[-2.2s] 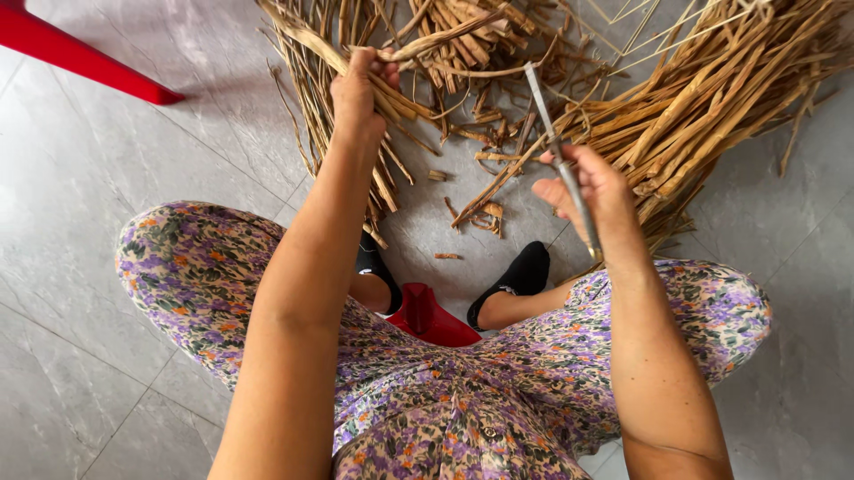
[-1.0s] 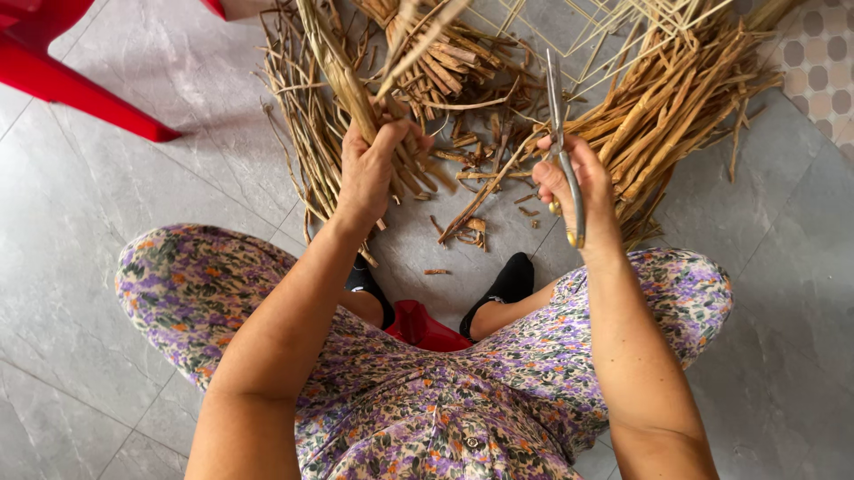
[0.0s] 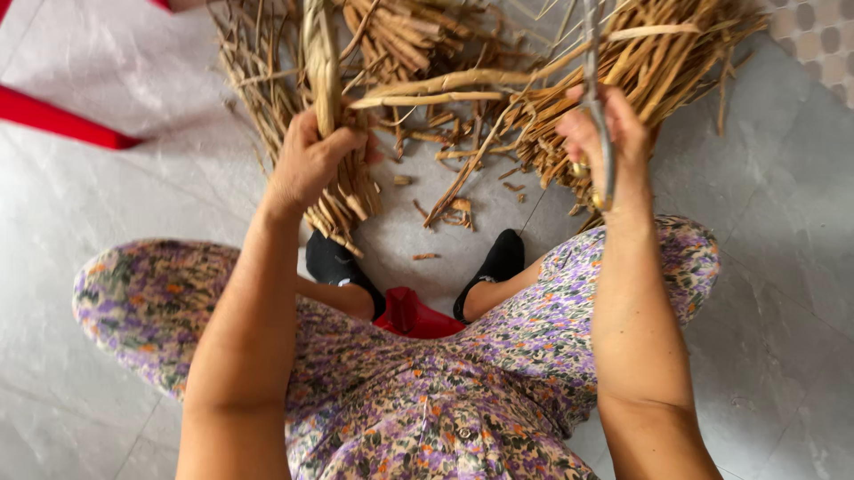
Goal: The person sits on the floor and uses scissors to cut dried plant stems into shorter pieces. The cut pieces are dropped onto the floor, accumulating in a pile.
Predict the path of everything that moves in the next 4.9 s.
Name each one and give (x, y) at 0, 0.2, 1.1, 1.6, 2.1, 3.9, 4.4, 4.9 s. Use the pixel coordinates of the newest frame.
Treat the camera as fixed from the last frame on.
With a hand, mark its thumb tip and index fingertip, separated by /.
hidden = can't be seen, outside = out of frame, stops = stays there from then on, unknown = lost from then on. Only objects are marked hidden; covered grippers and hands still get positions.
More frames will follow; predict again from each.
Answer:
metal scissors: (596, 104) (606, 92) (508, 102) (514, 107) (519, 110) (431, 162) (447, 132) (437, 191)
thick bunch of dried stems: (324, 80) (267, 79) (287, 110) (322, 114) (279, 99) hidden (153, 111) (200, 109)
left hand: (358, 131)/(367, 123) (296, 95)/(304, 93) (307, 89)/(315, 98) (348, 103)/(346, 114) (288, 64)/(299, 67) unknown
right hand: (568, 113)/(575, 98) (583, 102)/(583, 92) (484, 122)/(492, 105) (493, 130)/(501, 111) (494, 136)/(499, 114) (420, 182)/(432, 155) (441, 154)/(445, 134) (431, 215)/(422, 197)

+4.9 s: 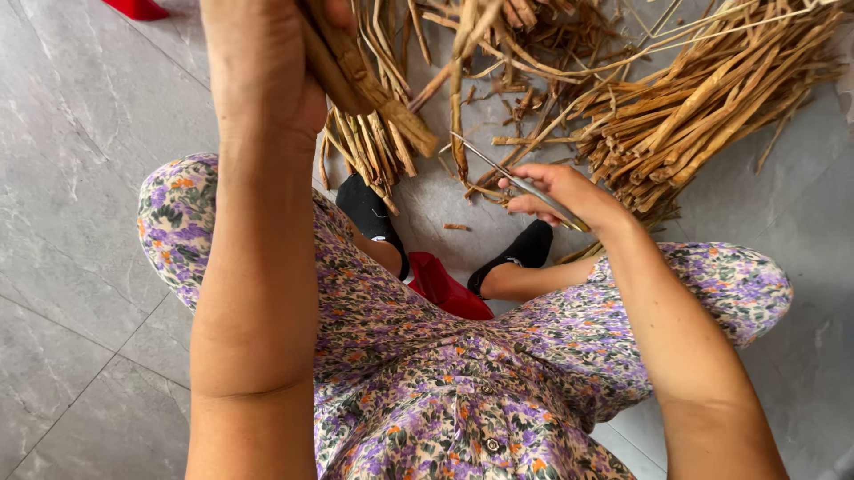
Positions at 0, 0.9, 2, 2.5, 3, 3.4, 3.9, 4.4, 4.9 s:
metal scissors: (520, 184) (555, 168) (614, 150) (720, 133) (729, 126) (631, 127) (699, 152) (512, 166) (544, 215)
thick bunch of dried stems: (349, 41) (412, 53) (452, 77) (467, 79) (428, 68) (493, 94) (613, 148) (423, 39) (479, 52)
right hand: (510, 208)/(500, 185) (535, 201)/(530, 156) (597, 176)/(572, 140) (685, 136)/(669, 105) (697, 128)/(682, 111) (616, 160)/(591, 102) (648, 108)/(665, 62) (504, 187)/(514, 164) (610, 101)/(562, 68)

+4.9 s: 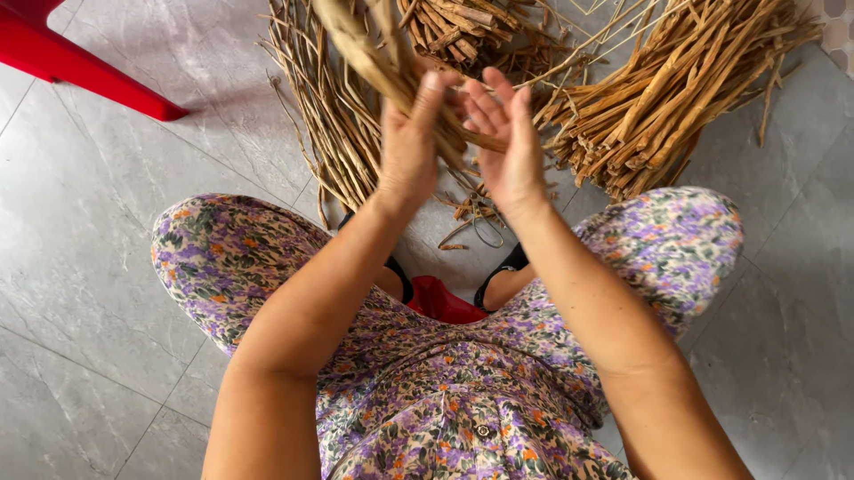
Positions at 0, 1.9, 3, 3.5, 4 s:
metal scissors: (486, 224) (486, 224) (486, 224) (489, 204) (488, 196)
thick bunch of dried stems: (394, 77) (720, 277) hidden hidden hidden
left hand: (432, 79)/(437, 71) (497, 104)/(487, 65) unknown
right hand: (523, 97)/(486, 80) (776, 247)/(762, 251) (554, 196)/(553, 179) (499, 222)/(506, 189) (494, 217)/(497, 193)

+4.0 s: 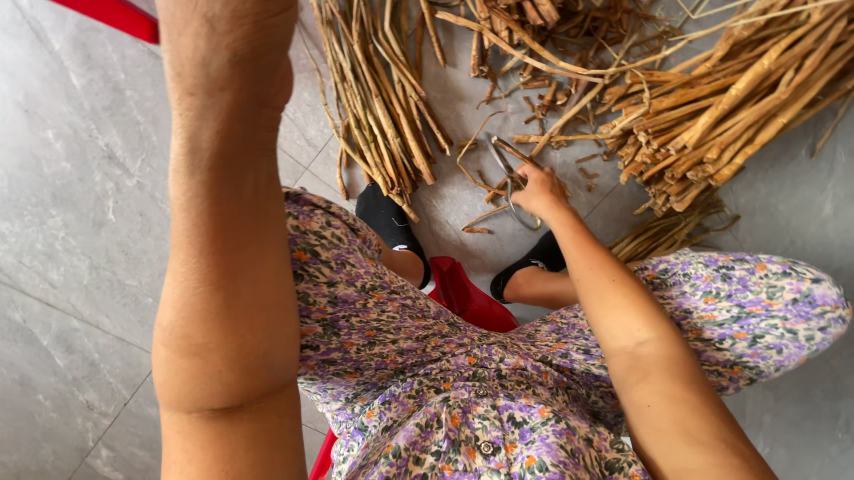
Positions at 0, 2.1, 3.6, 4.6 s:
metal scissors: (514, 180) (539, 169) (743, 168) (568, 175)
thin bunch of dried stems: hidden hidden (573, 85) (432, 13)
right hand: (514, 198)/(521, 171) (554, 192)/(539, 152) (690, 185)/(704, 132) (531, 205)/(540, 137)

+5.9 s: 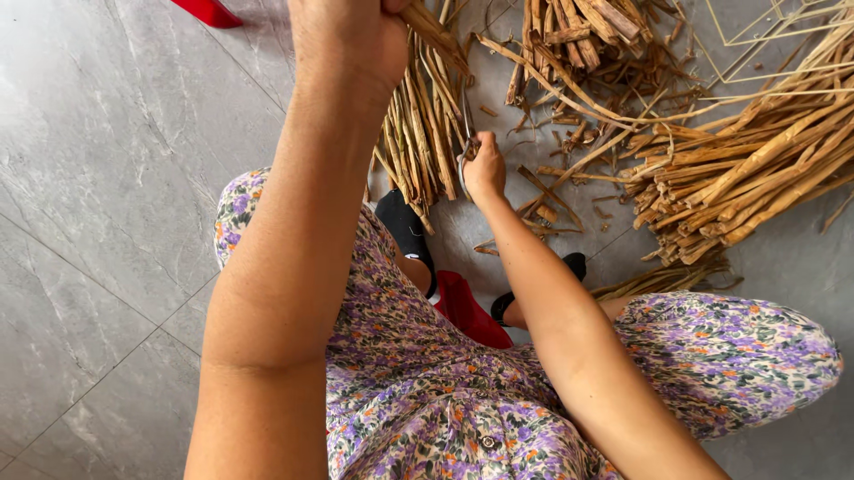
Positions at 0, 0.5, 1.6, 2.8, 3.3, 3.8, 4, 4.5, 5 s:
metal scissors: (468, 140) (517, 139) (612, 218) (776, 249) (550, 174) (480, 144) (472, 139) (518, 141) (669, 206)
thin bunch of dried stems: hidden hidden (531, 105) (613, 161) (515, 106) (419, 53) (423, 44) (480, 69) (524, 89)
right hand: (465, 151)/(481, 135) (495, 152)/(508, 132) (583, 228)/(589, 204) (781, 274)/(736, 230) (534, 191)/(540, 175) (470, 153)/(482, 142) (466, 149)/(481, 137) (497, 157)/(508, 141) (625, 213)/(647, 197)

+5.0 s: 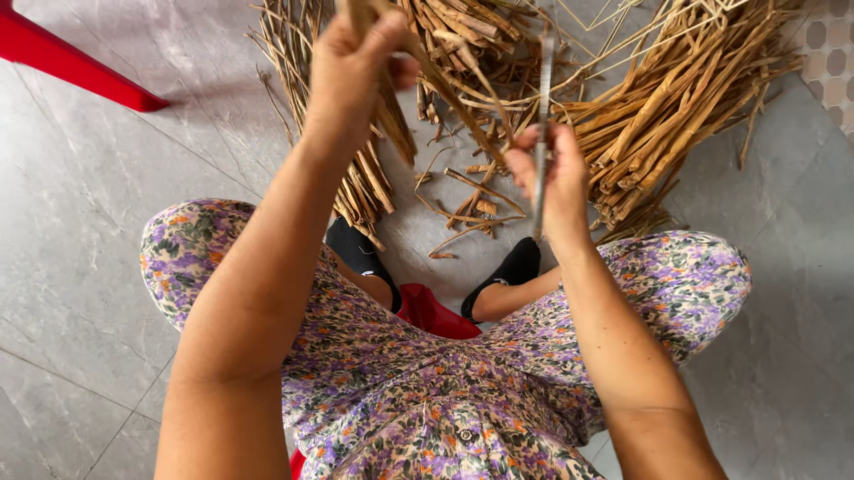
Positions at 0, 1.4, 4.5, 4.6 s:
metal scissors: (542, 140) (526, 153) (469, 146) (500, 145)
thin bunch of dried stems: (384, 73) (407, 78) hidden (354, 32)
single dried stem: hidden hidden (421, 128) (449, 125)
left hand: (395, 20)/(396, 29) (417, 51)/(448, 55) unknown
right hand: (509, 157)/(524, 139) (511, 161)/(503, 157) (446, 170)/(455, 152) (470, 172)/(481, 155)

